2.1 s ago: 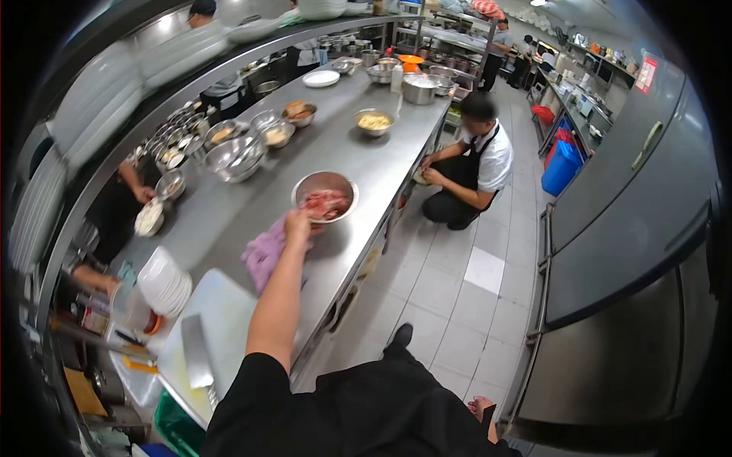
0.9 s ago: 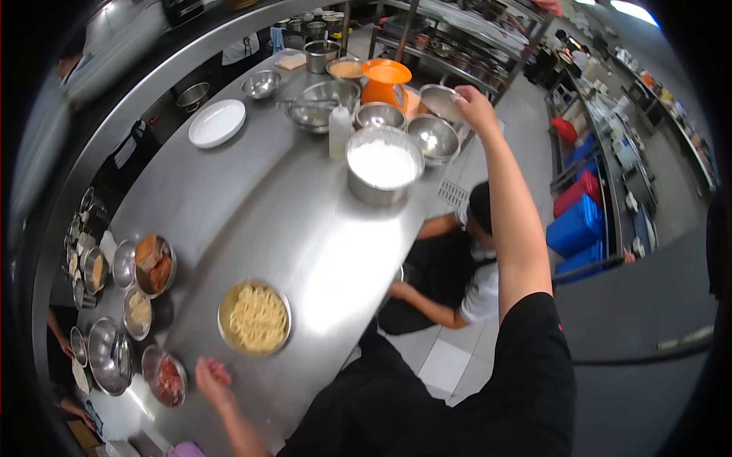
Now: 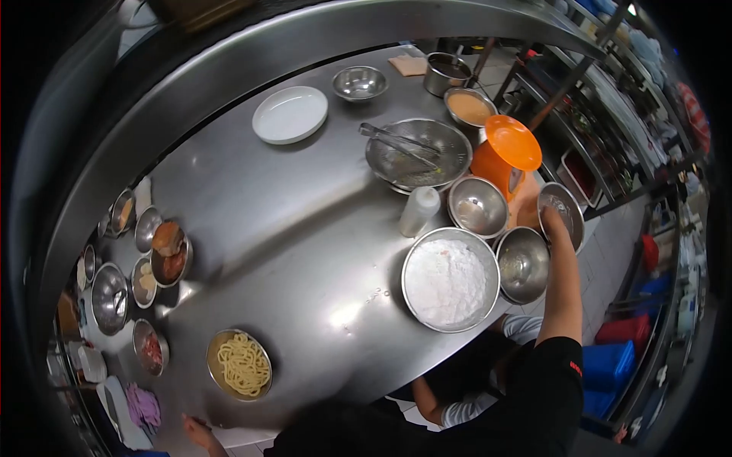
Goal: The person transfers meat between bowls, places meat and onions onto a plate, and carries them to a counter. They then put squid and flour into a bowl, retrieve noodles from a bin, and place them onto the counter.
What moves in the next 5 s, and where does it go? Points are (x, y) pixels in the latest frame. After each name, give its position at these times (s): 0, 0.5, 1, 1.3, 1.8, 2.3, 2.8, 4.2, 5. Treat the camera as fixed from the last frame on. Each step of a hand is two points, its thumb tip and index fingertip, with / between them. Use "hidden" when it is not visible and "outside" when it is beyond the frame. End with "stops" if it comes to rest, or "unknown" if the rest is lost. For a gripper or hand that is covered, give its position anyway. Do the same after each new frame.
steel pot of cloudy liquid: (562, 215) (561, 208) (549, 264) (549, 264) hidden hidden hidden hidden hidden
left hand: (182, 411)/(195, 416) (201, 452)/(214, 454) outside outside outside outside (179, 452)/(182, 452) outside (185, 434)/(193, 433)
right hand: (542, 206)/(542, 206) (554, 209)/(552, 208) (382, 260)/(373, 233) (146, 424)/(135, 418) (139, 411)/(136, 406) unknown

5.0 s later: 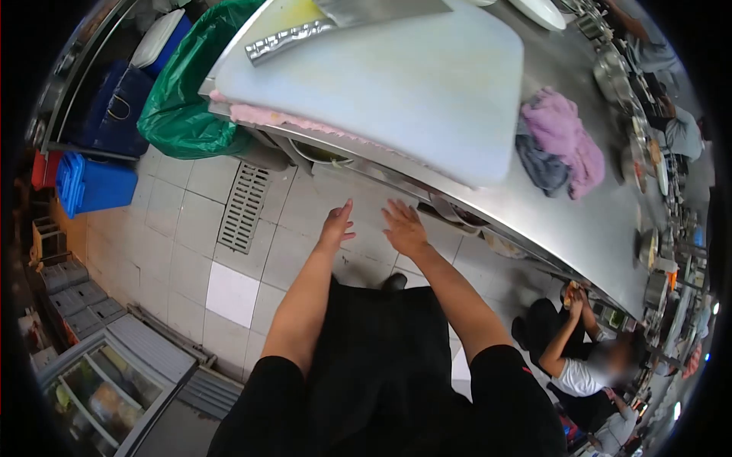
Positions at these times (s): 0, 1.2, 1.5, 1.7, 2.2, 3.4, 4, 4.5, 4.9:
translucent plastic noodle bin: hidden (348, 217) (348, 217) (348, 217) (348, 217) (345, 217) (376, 203) hidden hidden
sheet of dried white noodles: hidden (348, 216) (365, 232) (370, 237) (357, 251) (301, 268) (318, 209) (470, 313) (621, 327)
left hand: (349, 198)/(347, 207) (348, 235)/(339, 225) (335, 230)/(323, 224) (344, 228)/(339, 226) (338, 254)/(340, 251) (313, 297)/(312, 289) (333, 245)/(339, 238) (425, 349)/(428, 337) (532, 319)/(527, 304)
right hand: (387, 230)/(387, 208) (368, 226)/(389, 216) (384, 244)/(399, 235) (391, 250)/(398, 245) (391, 261)/(387, 257) (385, 208)/(390, 188) (397, 224)/(397, 204) (470, 366)/(462, 354) (601, 360)/(597, 346)

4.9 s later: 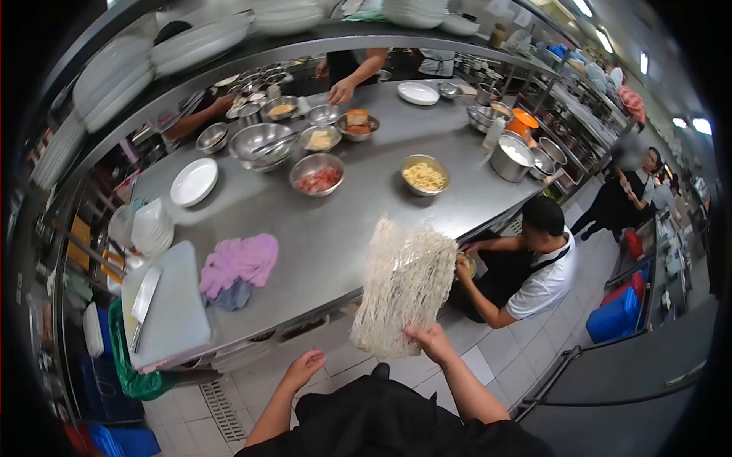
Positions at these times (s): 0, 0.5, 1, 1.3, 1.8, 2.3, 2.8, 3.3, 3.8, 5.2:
steel bowl of raw meat: (317, 175) (317, 175) (317, 175) (317, 175) (317, 175) (317, 139) stops
sheet of dried white noodles: (404, 286) (472, 172) (435, 124) (428, 115) (439, 120) stops
large round white plate: hidden hidden hidden hidden hidden hidden (129, 53) (127, 53) (158, 19) (457, 145)
left hand: (322, 359)/(321, 351) (321, 355)/(313, 358) (346, 336)/(343, 344) (354, 367)/(355, 372) (309, 192)/(311, 200) (310, 154)/(313, 161) (316, 173)/(322, 177) (205, 12)/(184, 31) (153, 8)/(150, 7) (384, 163)/(377, 160)
right hand: (408, 328)/(404, 319) (480, 182)/(475, 177) (436, 120)/(434, 120) (429, 114)/(429, 122) (406, 142)/(399, 140) (396, 226)/(390, 230) (408, 208)/(405, 220) (399, 209)/(397, 219) (400, 210)/(398, 221) (477, 155)/(475, 154)

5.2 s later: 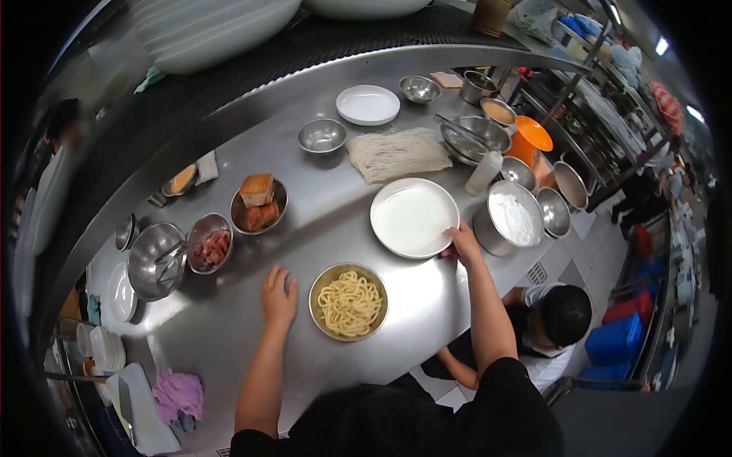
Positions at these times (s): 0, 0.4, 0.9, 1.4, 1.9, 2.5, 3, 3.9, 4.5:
small steel bowl: (321, 136) (321, 136) (321, 137) (320, 138) (320, 139) (470, 172) (533, 163) (554, 212) (554, 212)
empty steel bowl: (420, 89) hidden hidden hidden (522, 161) (473, 169) (533, 161) (553, 211) (553, 211)
left hand: (292, 277)/(284, 270) (319, 234)/(309, 221) (325, 238)/(310, 225) (321, 224)/(309, 212) (323, 156)/(312, 153) (446, 193)/(448, 174) (456, 183)/(462, 155) (341, 82)/(324, 33) (332, 83)/(322, 34)
right hand: (449, 227)/(449, 217) (421, 130)/(428, 119) (408, 100)/(412, 95) (413, 97)/(416, 92) (527, 192)/(529, 188) (540, 196)/(542, 184) (555, 171)/(557, 169) (430, 257)/(427, 261) (427, 264)/(423, 264)

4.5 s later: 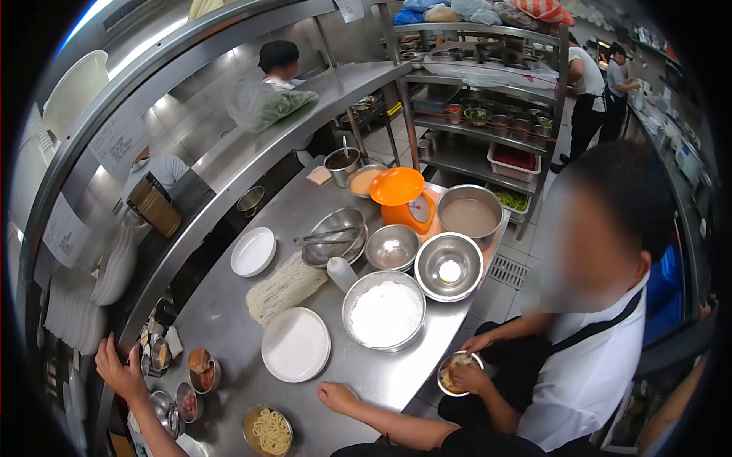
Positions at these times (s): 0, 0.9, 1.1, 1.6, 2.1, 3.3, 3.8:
steel bowl of yellow noodles: (268, 431) (268, 431) (268, 431) (271, 428) (255, 398) stops
white boat-shaped dish: hidden hidden hidden hidden (92, 351) (90, 324) (110, 403)
left hand: (130, 344)/(108, 332) (159, 437)/(147, 427) outside outside outside outside outside
right hand: (318, 388)/(320, 388) (318, 384)/(324, 386) (317, 386)/(324, 388) (279, 422)/(286, 424) (275, 444)/(278, 443) (71, 399)/(68, 389) unknown

